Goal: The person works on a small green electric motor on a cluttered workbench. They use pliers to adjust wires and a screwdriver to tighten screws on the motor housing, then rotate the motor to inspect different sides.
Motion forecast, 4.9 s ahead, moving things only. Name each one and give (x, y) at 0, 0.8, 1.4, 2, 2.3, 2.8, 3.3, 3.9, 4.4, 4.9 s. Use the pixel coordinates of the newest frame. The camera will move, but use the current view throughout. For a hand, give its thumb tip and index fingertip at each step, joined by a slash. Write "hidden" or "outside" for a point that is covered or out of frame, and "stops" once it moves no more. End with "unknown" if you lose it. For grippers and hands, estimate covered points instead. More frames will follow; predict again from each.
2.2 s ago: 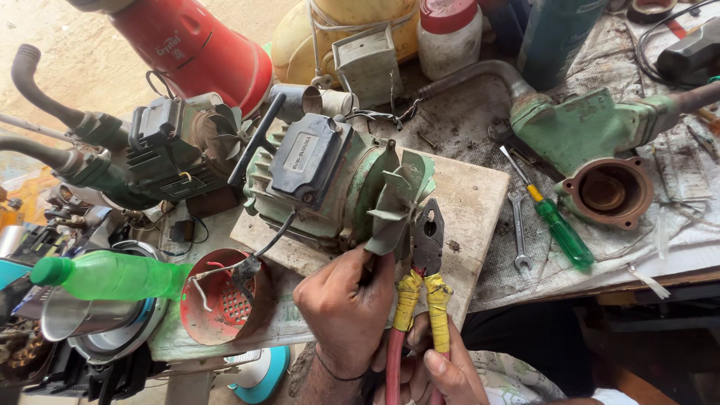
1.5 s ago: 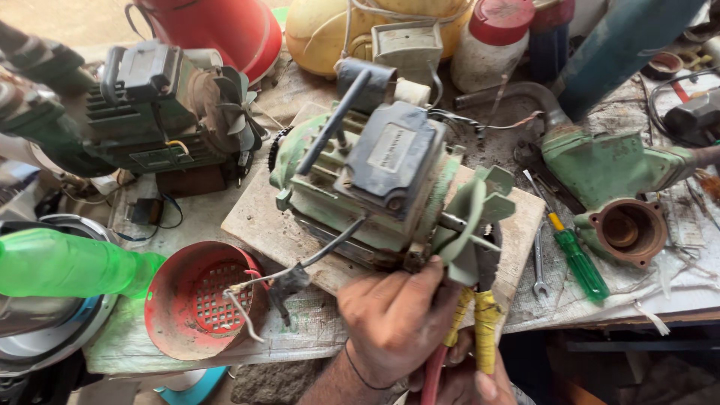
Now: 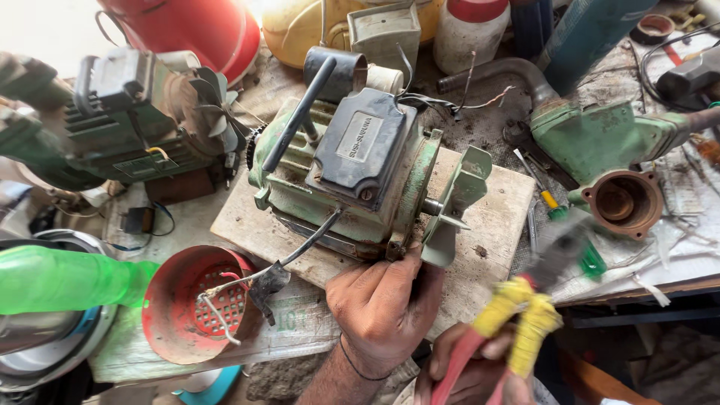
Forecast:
pliers with red and yellow handles: (523, 304) (513, 303) (512, 311) (434, 302) (429, 296) (436, 297) (464, 305) (436, 299) (544, 320) (443, 299)
left hand: (429, 258)/(417, 255) (402, 254)/(393, 251) (401, 257)/(363, 229) (396, 262)/(387, 186) (393, 263)/(393, 183) (392, 271)/(412, 193) (397, 277)/(419, 208) (412, 270)/(422, 217) stops
right hand: (504, 341)/(469, 339) (472, 363)/(439, 333) (439, 365)/(416, 344) (428, 369)/(399, 340) (429, 366)/(402, 344) (430, 368)/(405, 343) (454, 382)/(427, 360) (439, 384)/(412, 352) (445, 385)/(427, 333) (437, 376)/(417, 349)

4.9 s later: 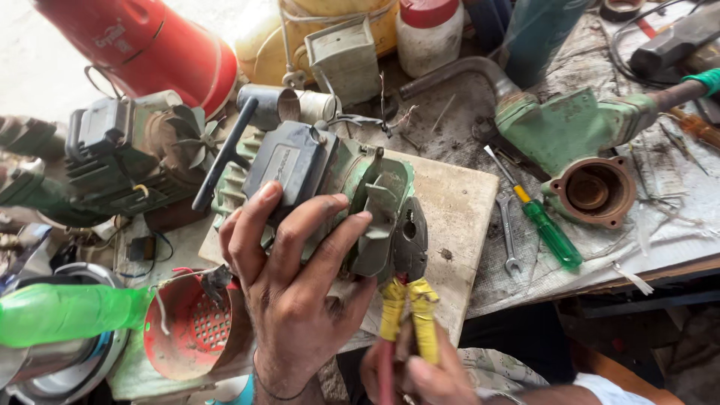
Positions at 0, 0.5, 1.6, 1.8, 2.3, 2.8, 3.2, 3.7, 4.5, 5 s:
green electric motor with black terminal cover: (304, 194) (310, 194) (319, 196) (320, 196) (316, 194) (318, 191) (357, 201) (391, 216) (385, 215) (313, 192)
pliers with red and yellow handles: (408, 296) (543, 133) (456, 147) stops
left hand: (368, 273)/(363, 222) (388, 256)/(361, 220) (406, 263)/(407, 270) (407, 266)/(410, 271) (406, 257)/(414, 260) (432, 278)/(431, 264) (436, 260)/(429, 248) (511, 261)/(499, 246) (468, 270)/(458, 247) (454, 311)/(360, 215)
right hand: (417, 371)/(403, 345) (554, 196)/(574, 172) (531, 149)/(548, 129) (532, 145)/(546, 129) (544, 143)/(557, 125) (569, 155)/(593, 125) (491, 264)/(489, 196) (504, 268)/(515, 213) (491, 256)/(504, 212) (451, 263)/(434, 201)

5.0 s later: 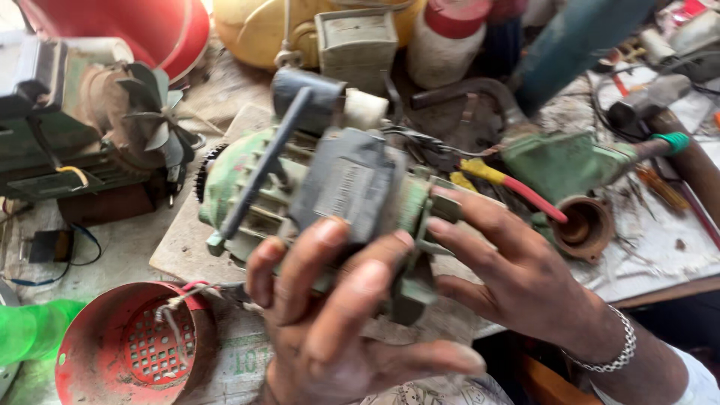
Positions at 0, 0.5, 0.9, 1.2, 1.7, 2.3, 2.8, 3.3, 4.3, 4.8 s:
green electric motor with black terminal cover: (321, 208) (320, 201) (328, 211) (347, 225) (371, 232) (365, 241) (372, 241) (374, 243) (357, 240) (271, 223)
left hand: (476, 357)/(392, 250) (153, 111)/(213, 104) (201, 134)/(225, 139) (217, 143)/(231, 147) (223, 145)/(234, 151) (215, 157)/(226, 155) (214, 157)/(230, 157) (216, 156)/(228, 155) (212, 160)/(225, 157) (169, 158)/(187, 157)
right hand: (438, 287)/(439, 227) (398, 299)/(424, 201) (400, 284)/(434, 218) (415, 298)/(465, 228) (461, 278)/(505, 236) (476, 273)/(499, 244) (492, 266)/(513, 234) (492, 270)/(510, 234) (468, 273)/(486, 231) (604, 229)/(639, 214)

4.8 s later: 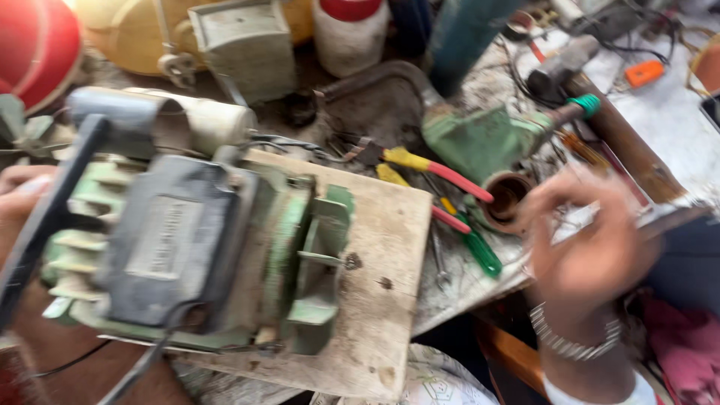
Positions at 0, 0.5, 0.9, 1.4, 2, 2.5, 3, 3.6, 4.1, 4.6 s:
green electric motor with black terminal cover: (186, 247) (171, 234) (191, 235) (221, 219) (234, 210) (212, 212) (187, 227) (176, 233) (163, 242) (161, 246)
small thin metal pin: hidden hidden (570, 150) (446, 203) (339, 257) hidden hidden hidden hidden hidden
left hand: (33, 197)/(59, 192) (12, 182)/(40, 174) (17, 176)/(45, 166) (44, 167)/(79, 157) (34, 178)/(83, 152) (21, 187)/(78, 154) (14, 189)/(68, 151) (4, 196)/(61, 160) (13, 196)/(71, 179) (43, 205)/(74, 196)
right hand: (521, 202)/(550, 183) (565, 156)/(574, 152) (575, 158)/(585, 152) (450, 204)/(458, 190) (374, 272)/(355, 260) (336, 288)/(318, 289) (329, 258)/(311, 244) (323, 277)/(312, 268) (330, 285)/(348, 274) (321, 293)/(331, 278)

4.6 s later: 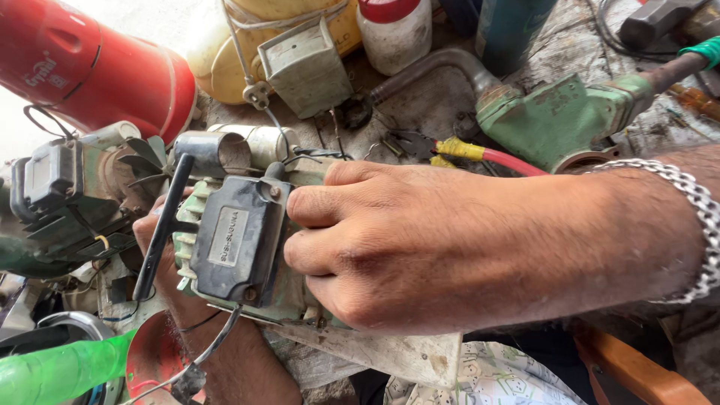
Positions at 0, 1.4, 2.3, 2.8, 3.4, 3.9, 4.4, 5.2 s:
green electric motor with black terminal cover: (250, 245) (285, 214) (307, 212) (311, 208) (308, 208) (303, 217) (294, 216) (290, 215)
pliers with red and yellow handles: (453, 153) (453, 153) (453, 153) (453, 153) (453, 153) (453, 153) (453, 153) (478, 122)
left hand: (173, 218)/(192, 210) (110, 206)/(194, 180) (173, 198)/(211, 181) (179, 196)/(213, 178) (179, 198)/(211, 178) (176, 195)/(202, 208) (167, 195)/(199, 206) (164, 193)/(202, 200)
right hand: (355, 287)/(363, 274) (448, 232)/(413, 220) (410, 269)/(376, 261) (391, 268)/(370, 262) (398, 269)/(374, 264) (414, 260)/(385, 258) (390, 197)/(365, 181) (525, 133)/(518, 98)

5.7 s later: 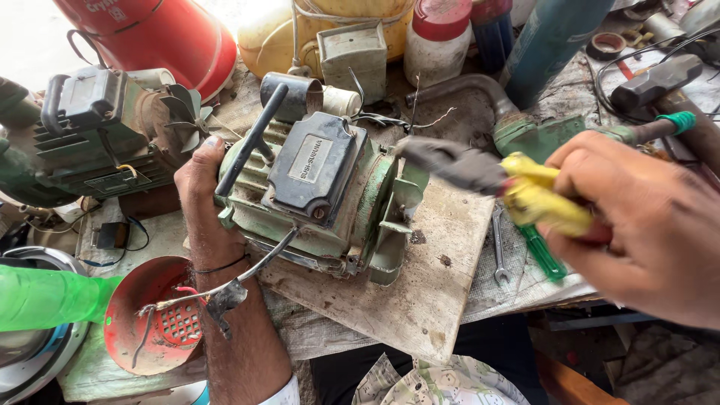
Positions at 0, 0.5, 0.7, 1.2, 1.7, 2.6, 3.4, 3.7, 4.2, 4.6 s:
green electric motor with black terminal cover: (313, 189) (315, 185) (315, 186) (325, 173) (332, 171) (334, 171) (332, 170) (336, 171) stops
pliers with red and yellow handles: (529, 191) (519, 201) (517, 200) (511, 179) (542, 145) (563, 145) (522, 173) (566, 132) (512, 197) (574, 131)
left hand: (206, 142)/(238, 154) (210, 141)/(237, 152) (212, 142)/(237, 139) (221, 127)/(250, 140) (227, 127)/(253, 139) (229, 124)/(254, 137) (230, 124)/(254, 136) stops
right hand: (553, 228)/(564, 207) (565, 255)/(562, 215) (561, 253)/(555, 215) (551, 223)/(523, 169) (560, 221)/(531, 153) (585, 216)/(557, 150) (583, 217)/(534, 136) (594, 201)/(569, 102) (581, 223)/(514, 144) (592, 206)/(550, 136)

